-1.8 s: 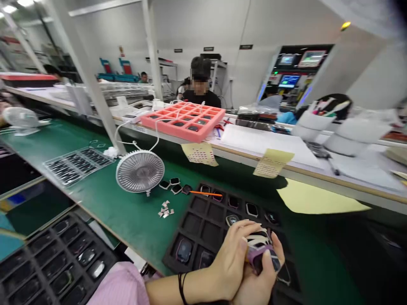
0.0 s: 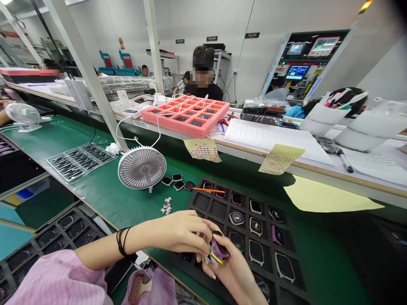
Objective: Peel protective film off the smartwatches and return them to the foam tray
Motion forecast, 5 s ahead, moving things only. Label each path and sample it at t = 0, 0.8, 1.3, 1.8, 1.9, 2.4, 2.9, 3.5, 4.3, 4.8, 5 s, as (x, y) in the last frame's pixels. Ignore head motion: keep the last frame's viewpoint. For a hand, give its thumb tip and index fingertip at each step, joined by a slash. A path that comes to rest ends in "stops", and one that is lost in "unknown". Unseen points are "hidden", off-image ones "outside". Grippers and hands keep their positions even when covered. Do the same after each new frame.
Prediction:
stack of silver smartwatches: (214, 252) (198, 254) (212, 234) (239, 223) (241, 224) (247, 226) (252, 225) (232, 209) (240, 209) (239, 210) (247, 203)
purple smartwatch: (220, 248) (207, 256) (222, 238) (239, 242) (239, 244) (244, 243) (252, 239) (240, 222) (229, 206) (229, 206) (217, 190)
left hand: (205, 252)/(209, 261) (167, 201)/(168, 201) (182, 202)/(186, 204) (231, 227)/(239, 226) (233, 227)/(241, 225) (236, 234)/(249, 225) (242, 248)/(255, 225) (226, 215)/(234, 203) (241, 222)/(241, 201) (240, 225)/(239, 203) (235, 200)/(225, 190)
right hand: (212, 234)/(200, 221) (202, 242)/(201, 224) (222, 226)/(222, 209) (238, 235)/(251, 220) (239, 236)/(253, 221) (243, 235)/(258, 222) (253, 231)/(265, 217) (229, 200)/(232, 189) (236, 207)/(230, 201) (235, 208)/(232, 204) (244, 199)/(239, 195)

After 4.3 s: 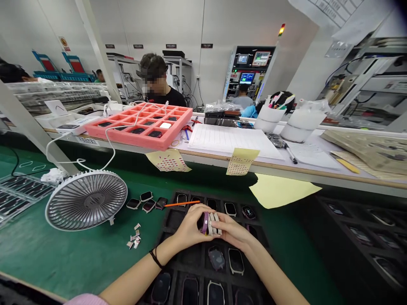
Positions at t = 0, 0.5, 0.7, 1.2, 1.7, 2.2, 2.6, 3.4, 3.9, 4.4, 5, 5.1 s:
stack of silver smartwatches: (214, 224) (214, 224) (221, 214) (218, 216) (217, 216) (216, 218) (215, 218) (217, 216) (216, 217) (215, 218) (208, 227) (206, 230)
purple smartwatch: (203, 223) (203, 223) (190, 205) (193, 213) (195, 215) (194, 211) (194, 210) (193, 208) (193, 209) (193, 209) hidden hidden
left hand: (218, 238)/(214, 214) (217, 241)/(213, 216) (209, 214)/(198, 203) (198, 203)/(203, 198) (199, 208)/(204, 200) (199, 208)/(203, 199) (198, 206)/(202, 198) (197, 206)/(200, 196) (197, 206)/(201, 196) (197, 206)/(201, 196) (180, 219)/(185, 210) (179, 220)/(184, 210)
right hand: (210, 223)/(204, 216) (208, 225)/(207, 219) (217, 211)/(212, 206) (213, 214)/(211, 207) (213, 214)/(211, 207) (211, 216)/(209, 208) (211, 217)/(208, 209) (212, 214)/(210, 207) (211, 214)/(210, 207) (211, 216)/(209, 208) (201, 228)/(201, 216) (199, 232)/(198, 219)

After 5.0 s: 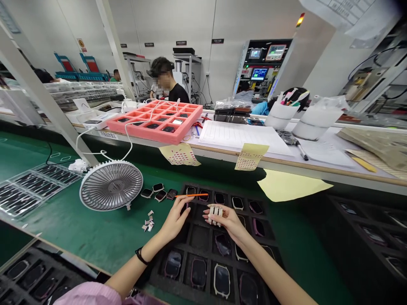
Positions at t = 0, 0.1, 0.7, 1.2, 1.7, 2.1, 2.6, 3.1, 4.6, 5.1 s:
stack of silver smartwatches: (216, 216) (214, 218) (213, 218) (213, 217) (213, 218) (213, 218) (207, 223) (177, 229) hidden hidden
left hand: (190, 207)/(195, 199) (189, 208)/(194, 200) (192, 207)/(198, 200) (192, 206)/(198, 198) (192, 211)/(201, 204) (193, 212)/(202, 204) (204, 234)/(210, 213) (179, 239)/(187, 222) (200, 210)/(194, 206) (230, 237)/(236, 230)
right hand: (210, 216)/(209, 206) (208, 219)/(207, 208) (207, 218)/(206, 208) (208, 217)/(206, 208) (208, 218)/(206, 208) (208, 218)/(206, 208) (203, 220)/(197, 211) (203, 200)/(195, 203) (194, 258)/(186, 252) (185, 293)/(174, 277)

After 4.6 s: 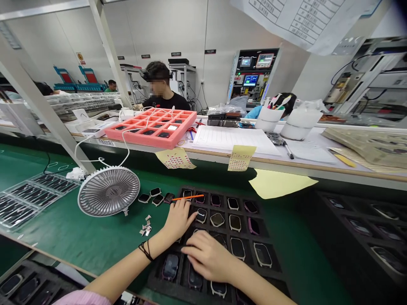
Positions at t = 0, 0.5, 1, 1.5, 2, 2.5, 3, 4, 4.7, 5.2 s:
silver smartwatch: (218, 219) (218, 219) (218, 219) (218, 218) (231, 209) (235, 201) (233, 197) (225, 214) (222, 218) (220, 217)
left hand: (197, 212)/(191, 208) (227, 236)/(231, 230) (232, 212)/(235, 208) (213, 221)/(227, 220) (232, 218)/(238, 206) (237, 210)/(241, 198) (235, 206)/(238, 196) (227, 221)/(230, 212) (224, 212)/(227, 213) (219, 215)/(222, 214)
right hand: (190, 258)/(183, 253) (182, 293)/(172, 279) (184, 287)/(174, 275) (185, 283)/(174, 275) (186, 281)/(174, 273) (186, 282)/(174, 273) outside outside/(169, 295) stops

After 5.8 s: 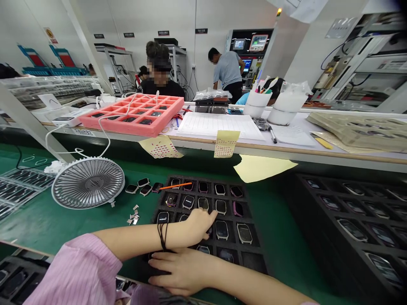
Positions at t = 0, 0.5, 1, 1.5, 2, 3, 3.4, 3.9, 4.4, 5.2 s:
stack of purple and silver smartwatches: (205, 232) (224, 232) (225, 230) (250, 234) (250, 235) (229, 269) (228, 263) (227, 254) (172, 243) (166, 228)
left hand: (205, 238)/(210, 219) (220, 242)/(226, 226) (223, 239)/(236, 224) (249, 242)/(249, 230) (247, 244)/(258, 226) (224, 265)/(231, 263) (222, 268)/(233, 270) (226, 264)/(233, 246) (169, 248)/(175, 236) (127, 226)/(129, 226)
right hand: (164, 293)/(152, 282) (164, 289)/(151, 279) (164, 288)/(151, 277) (165, 302)/(158, 285) (166, 303)/(159, 284) (170, 296)/(160, 284) (169, 296)/(160, 282) (172, 281)/(162, 271) (166, 250)/(171, 226) (170, 219)/(164, 216)

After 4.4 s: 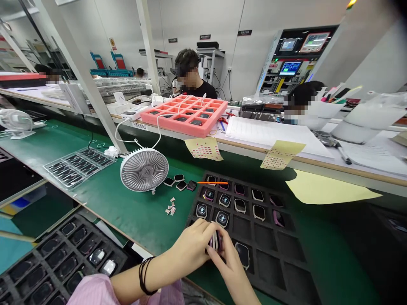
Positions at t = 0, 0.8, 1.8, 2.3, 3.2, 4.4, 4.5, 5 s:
stack of purple and silver smartwatches: (215, 241) (208, 225) (208, 236) (206, 245) (206, 234) (211, 229) stops
left hand: (212, 246)/(218, 235) (167, 213)/(168, 213) (194, 247)/(201, 247) (195, 255)/(197, 256) (198, 233)/(196, 227) (203, 229)/(197, 231) (200, 230)/(195, 230) (197, 229)/(192, 231)
right hand: (210, 247)/(213, 224) (213, 217)/(204, 213) (208, 224)/(195, 220) (204, 232)/(194, 243) (208, 221)/(194, 224) (214, 219)/(205, 206) (214, 218)/(204, 206) (214, 218)/(199, 208)

